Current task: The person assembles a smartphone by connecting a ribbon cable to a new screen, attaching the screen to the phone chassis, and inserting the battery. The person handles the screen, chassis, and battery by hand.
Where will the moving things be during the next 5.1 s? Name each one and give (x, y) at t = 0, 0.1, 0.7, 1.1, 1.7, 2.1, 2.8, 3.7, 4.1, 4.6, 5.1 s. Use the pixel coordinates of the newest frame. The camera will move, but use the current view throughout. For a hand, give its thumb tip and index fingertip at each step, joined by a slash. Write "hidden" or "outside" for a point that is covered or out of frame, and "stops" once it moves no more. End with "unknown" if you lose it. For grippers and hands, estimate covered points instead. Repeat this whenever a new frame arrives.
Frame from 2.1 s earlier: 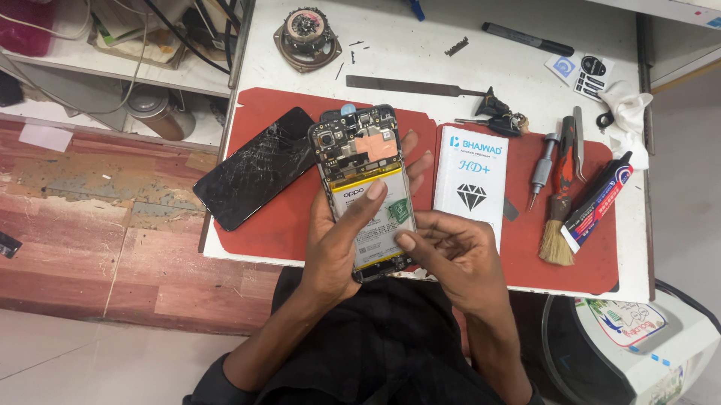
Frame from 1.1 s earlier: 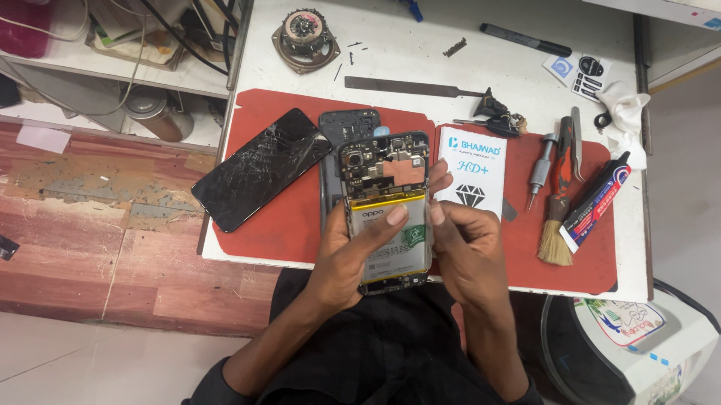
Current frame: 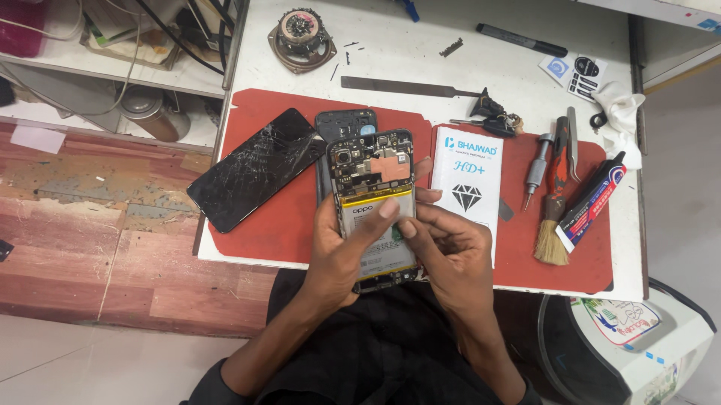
open smartphone with exposed battery and new screen: (377, 209) (377, 208) (363, 196) (363, 200) (406, 216) (407, 219) (407, 219) (408, 223) (407, 226) (409, 227) (410, 237)
left hand: (388, 207)/(404, 176) (401, 215)/(408, 178) (391, 195)/(389, 172) (394, 200)/(392, 178) (397, 214)/(423, 203) (402, 222)/(422, 200) (405, 225)/(415, 203) (410, 236)/(407, 202) (397, 231)/(388, 186) (398, 218)/(384, 152) (388, 254)/(383, 186)
right hand: (405, 225)/(401, 206) (406, 224)/(402, 204) (402, 237)/(395, 197) (399, 236)/(394, 200) (437, 201)/(411, 191) (439, 206)/(414, 190) (434, 205)/(412, 192) (437, 217)/(422, 200) (433, 218)/(418, 203) (422, 214)/(417, 187) (412, 212)/(417, 180)

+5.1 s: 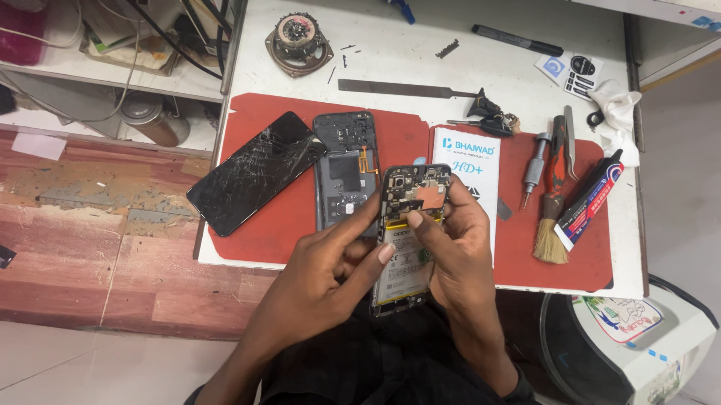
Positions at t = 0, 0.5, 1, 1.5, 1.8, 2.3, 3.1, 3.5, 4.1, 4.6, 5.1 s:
open smartphone with exposed battery and new screen: (408, 237) (407, 236) (406, 237) (407, 238) (407, 237) (415, 238) (420, 238) (430, 223) (414, 224) (420, 226) (423, 231)
left hand: (386, 255)/(381, 187) (388, 257)/(382, 185) (389, 257)/(381, 185) (388, 254)/(380, 181) (386, 252)/(377, 184) (393, 266)/(394, 192) (387, 247)/(385, 184) (399, 261)/(394, 189) (397, 232)/(386, 177) (404, 244)/(393, 185) (409, 250)/(401, 190)
right hand: (410, 213)/(415, 181) (405, 214)/(410, 179) (403, 214)/(407, 177) (402, 214)/(404, 179) (403, 215)/(408, 180) (439, 191)/(427, 194) (450, 205)/(434, 181) (463, 190)/(448, 172) (444, 198)/(435, 176) (442, 205)/(440, 179) (454, 189)/(441, 177)

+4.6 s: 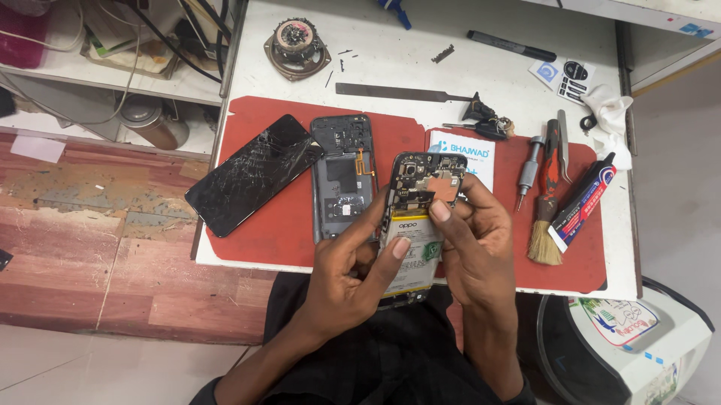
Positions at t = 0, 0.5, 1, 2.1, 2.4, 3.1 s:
open smartphone with exposed battery and new screen: (417, 228) (419, 233) (418, 234) (357, 286) (361, 248) (336, 216)
left hand: (401, 246)/(390, 187) (405, 252)/(397, 193) (403, 249)/(391, 191) (304, 258)/(355, 247) (321, 214)/(349, 214) (346, 187)/(352, 179)
right hand: (438, 207)/(436, 181) (449, 192)/(437, 180) (419, 212)/(431, 173) (393, 287)/(365, 273) (381, 270)/(359, 264) (389, 218)/(380, 209)

